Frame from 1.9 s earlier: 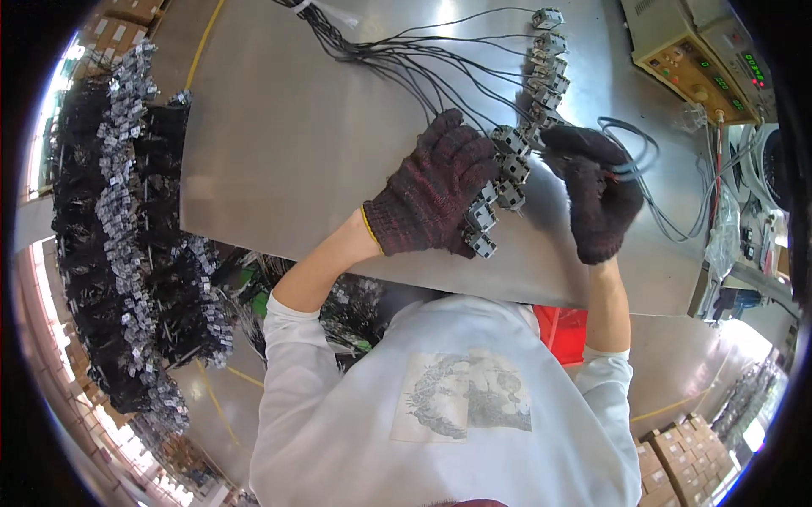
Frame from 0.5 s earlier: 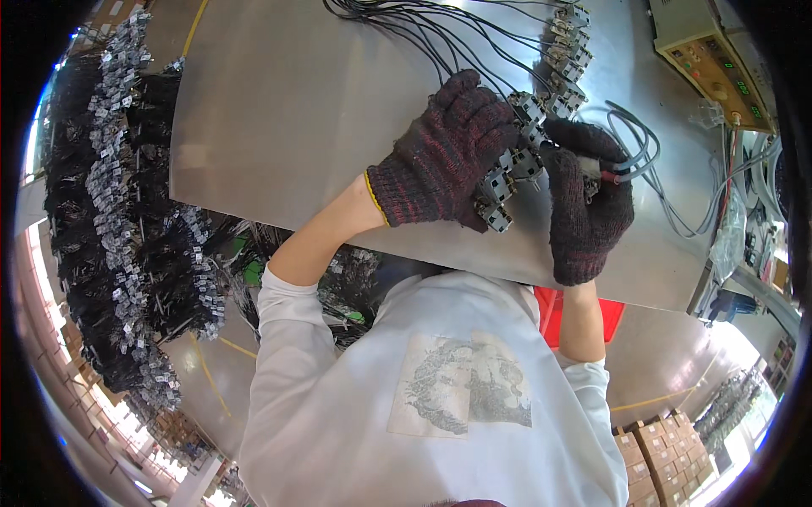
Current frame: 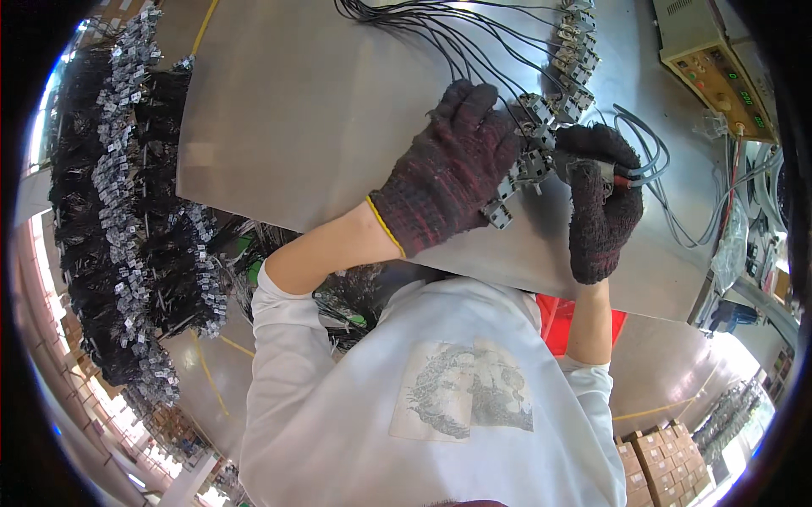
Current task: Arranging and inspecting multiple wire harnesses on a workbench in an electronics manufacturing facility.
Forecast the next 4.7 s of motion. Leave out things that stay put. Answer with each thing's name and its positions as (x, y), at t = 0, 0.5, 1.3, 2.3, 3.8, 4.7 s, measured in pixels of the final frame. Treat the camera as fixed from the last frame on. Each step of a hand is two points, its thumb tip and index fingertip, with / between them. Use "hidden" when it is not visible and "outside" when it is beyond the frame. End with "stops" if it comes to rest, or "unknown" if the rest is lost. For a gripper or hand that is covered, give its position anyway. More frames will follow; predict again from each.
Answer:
black wire harness bundle with metal connectors: (518, 74) (520, 70) (534, 54) (534, 58) (539, 69) (451, 6)
test probe with grey cable: (601, 172) (606, 160) (646, 138) (610, 136) (620, 170) (647, 107)
left hand: (488, 201)/(505, 138) (489, 215)/(511, 139) (540, 190)/(542, 111) (540, 192)/(545, 114) (537, 182)/(550, 106) (380, 16)/(386, 20)
right hand: (573, 161)/(594, 129) (579, 148)/(593, 112) (633, 115)/(624, 96) (585, 138)/(596, 116) (602, 174)/(613, 144) (468, 21)/outside

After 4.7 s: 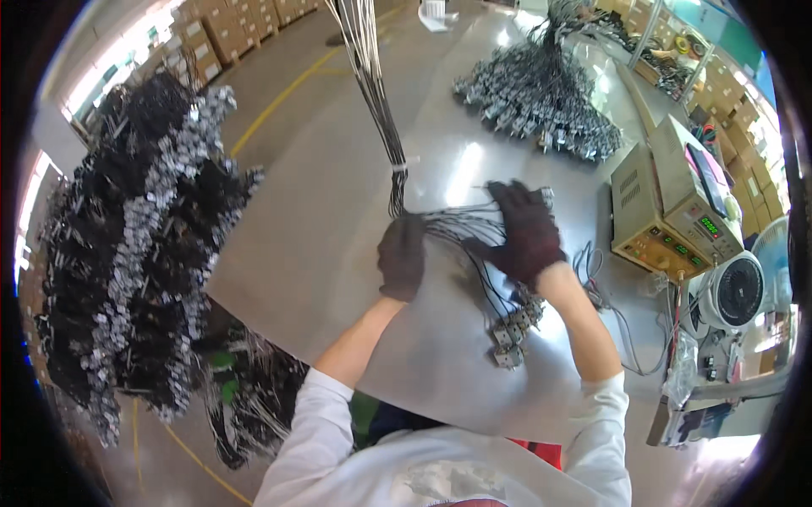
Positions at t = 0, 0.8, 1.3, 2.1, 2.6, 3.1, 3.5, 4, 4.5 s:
black wire harness bundle with metal connectors: (467, 228) (508, 252) (506, 134) hidden hidden hidden hidden hidden hidden
black wire harness bundle with metal connectors: hidden hidden hidden hidden hidden hidden (367, 476) (370, 495) outside
left hand: (418, 225)/(419, 226) (402, 210)/(408, 219) (409, 213)/(412, 220) (401, 294)/(404, 288) (306, 467)/(302, 465) (363, 479)/(356, 493) (370, 475)/(370, 484) (364, 495)/(363, 494) outside
right hand: (476, 242)/(496, 185) (503, 255)/(492, 218) (508, 137)/(509, 123) (474, 296)/(472, 289) (410, 305)/(395, 296) (374, 313)/(357, 307) (381, 307)/(367, 300) (384, 306)/(370, 300) (377, 320)/(359, 314)

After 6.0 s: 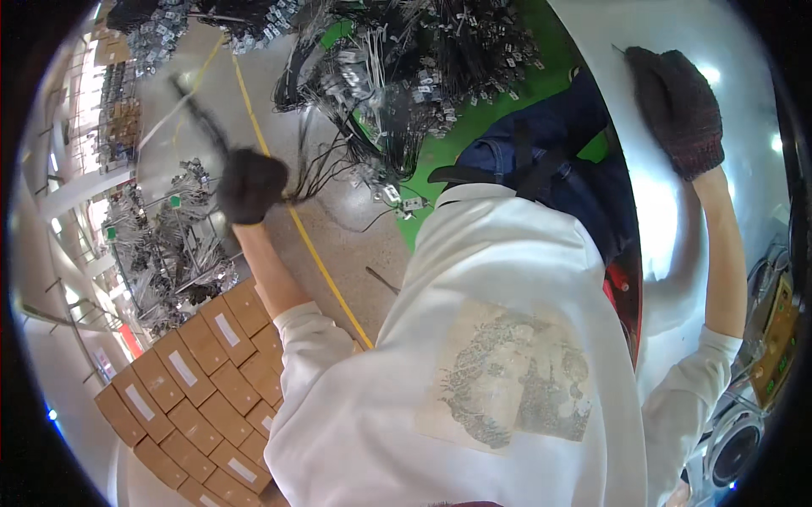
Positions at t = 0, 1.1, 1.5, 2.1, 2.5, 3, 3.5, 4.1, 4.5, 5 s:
black wire harness bundle with metal connectors: (311, 184) (242, 150) (204, 136) (297, 94) (292, 91) (309, 80) (318, 84) (346, 83) (381, 85) (309, 82)
left hand: (230, 161)/(250, 184) (183, 86)/(211, 85) (126, 126)/(145, 107) (221, 59)/(237, 53) (237, 56)/(244, 50) (304, 27)/(305, 19) (267, 8)/(293, 0) (287, 11)/outside outside outside
right hand: (649, 74)/(638, 48) (656, 100)/(648, 83) (655, 98)/(649, 80) (656, 112)/(651, 95) (657, 113)/(650, 95) (656, 111)/(650, 97) (659, 116)/(653, 101) (407, 161)/(387, 67) (375, 126)/(367, 53) (325, 86)/(317, 49)

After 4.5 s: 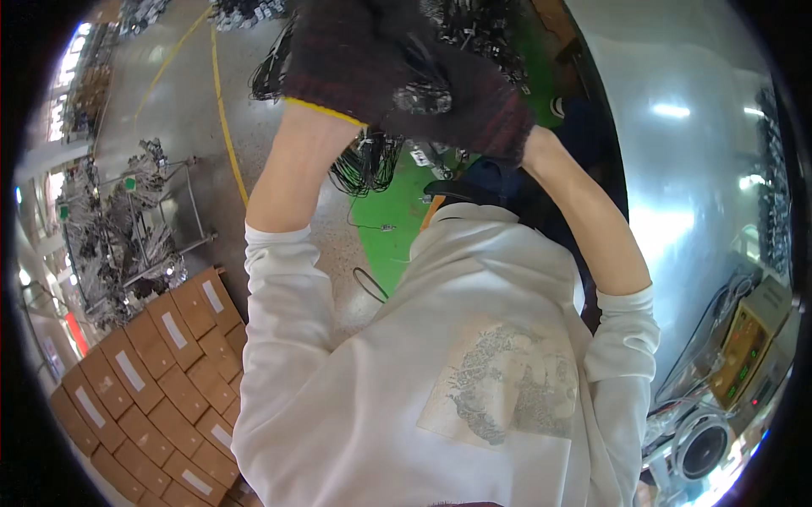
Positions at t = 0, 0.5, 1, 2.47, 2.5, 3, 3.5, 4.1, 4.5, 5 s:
black wire harness bundle with metal connectors: (419, 89) (371, 66) outside (705, 143) (705, 140) (731, 172) (727, 177) (736, 166) stops
right hand: (395, 131)/(399, 51) (380, 75)/(383, 31) outside (698, 189)/(708, 180) (704, 216)/(715, 207) (687, 264)/(713, 267) (679, 268)/(704, 267) (692, 249)/(703, 239) (682, 264)/(685, 257) (692, 255)/(712, 239)

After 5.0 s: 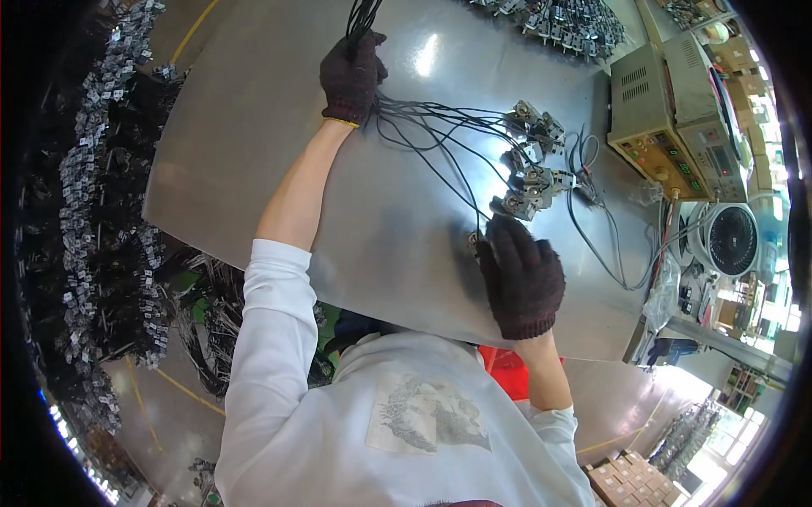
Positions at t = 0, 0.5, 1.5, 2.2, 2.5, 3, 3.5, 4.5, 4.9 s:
black wire harness bundle with metal connectors: (441, 137) (443, 133) (431, 140) (427, 144) (425, 145) (416, 152) (419, 153) (423, 161) (424, 166)
left hand: (369, 31)/(382, 42) (373, 35)/(384, 45) (360, 37)/(364, 44) (367, 37)/(368, 46) (365, 34)/(368, 41) (365, 41)/(365, 36) (361, 47)/(357, 33) (370, 46)/(363, 35) (375, 45)/(365, 34)
right hand: (492, 251)/(489, 225) (536, 219)/(555, 191) (504, 232)/(509, 205) (522, 224)/(523, 204) (506, 244)/(508, 222) (496, 200)/(516, 178) (514, 234)/(514, 220) (548, 170)/(543, 163) (549, 207)/(543, 187)

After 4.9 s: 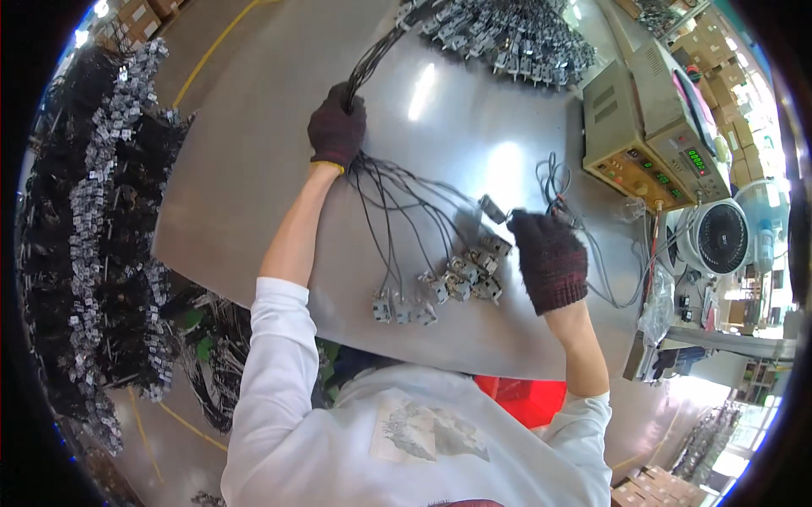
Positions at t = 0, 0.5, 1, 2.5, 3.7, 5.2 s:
black wire harness bundle with metal connectors: (406, 209) (411, 205) (410, 206) (404, 213) (394, 214) (412, 189)
left hand: (359, 98)/(349, 87) (361, 96)/(353, 87) (361, 97)/(352, 88) (360, 99)/(350, 89) (362, 108)/(352, 85) (455, 222)/(467, 211)
right hand: (525, 237)/(517, 219) (515, 221)/(515, 200) (517, 237)/(513, 225) (508, 243)/(499, 214) (469, 244)/(473, 213) (495, 131)/(492, 123)

